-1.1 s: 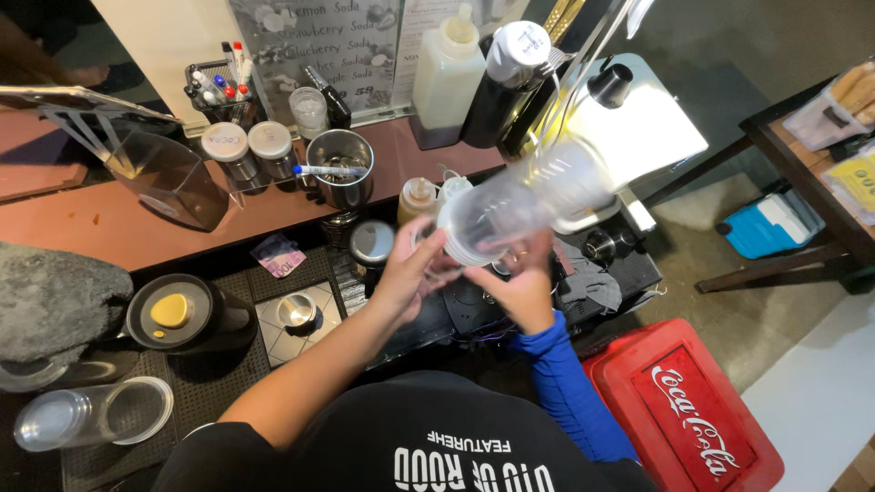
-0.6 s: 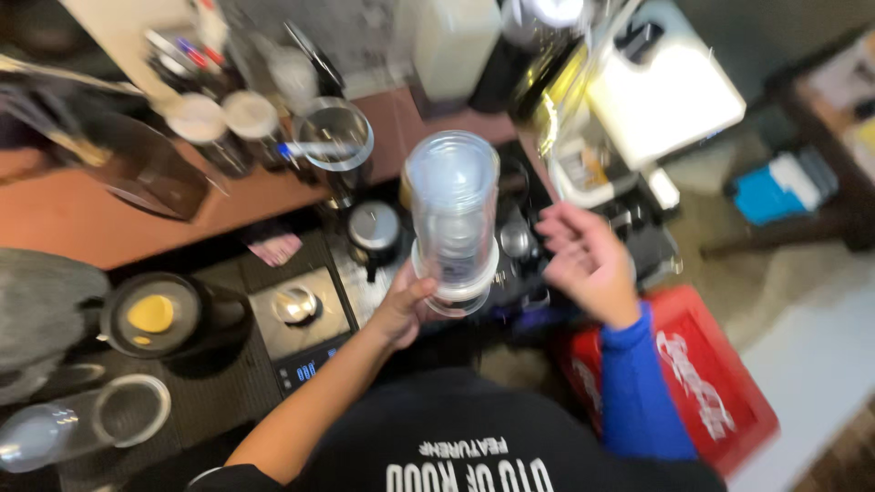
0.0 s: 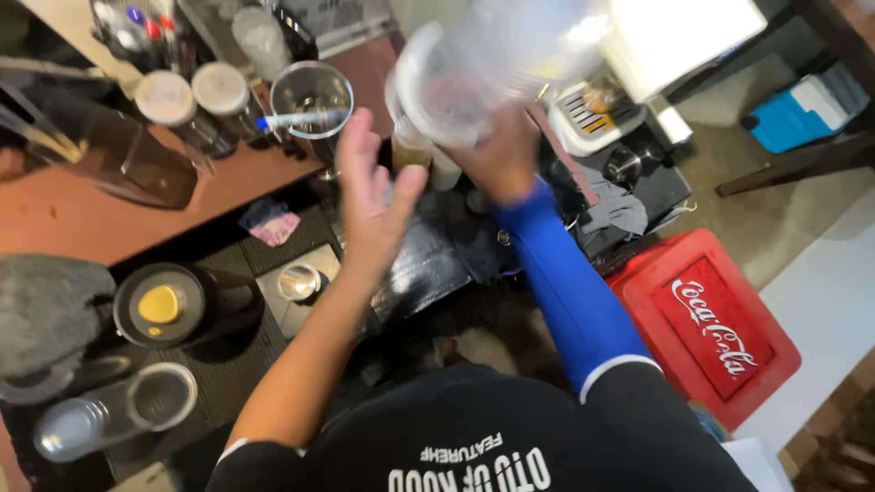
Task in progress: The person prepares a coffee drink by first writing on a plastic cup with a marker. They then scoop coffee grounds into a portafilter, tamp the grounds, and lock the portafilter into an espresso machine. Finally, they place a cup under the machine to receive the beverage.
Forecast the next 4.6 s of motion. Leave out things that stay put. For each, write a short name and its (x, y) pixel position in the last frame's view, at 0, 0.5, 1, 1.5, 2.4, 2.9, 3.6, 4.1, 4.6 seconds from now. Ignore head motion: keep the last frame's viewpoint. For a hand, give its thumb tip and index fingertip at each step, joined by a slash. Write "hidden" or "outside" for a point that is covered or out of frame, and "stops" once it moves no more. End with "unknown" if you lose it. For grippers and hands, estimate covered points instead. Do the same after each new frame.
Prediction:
stack of clear plastic cups: (492, 61) outside outside outside stops
left hand: (421, 176)/(362, 119) (441, 96)/(414, 39) (438, 52)/(398, 51) (596, 63)/(576, 50) (593, 90)/(585, 95) (596, 92)/(588, 95) (637, 105)/(625, 98) (628, 107)/(610, 118) (620, 114)/(605, 125)
right hand: (432, 140)/(461, 105) (384, 79)/(418, 18) (718, 95)/(732, 82) (684, 94)/(722, 47) (599, 54)/(596, 43) (598, 58)/(592, 60) (730, 27)/(755, 7) (734, 9)/(742, 1) unknown

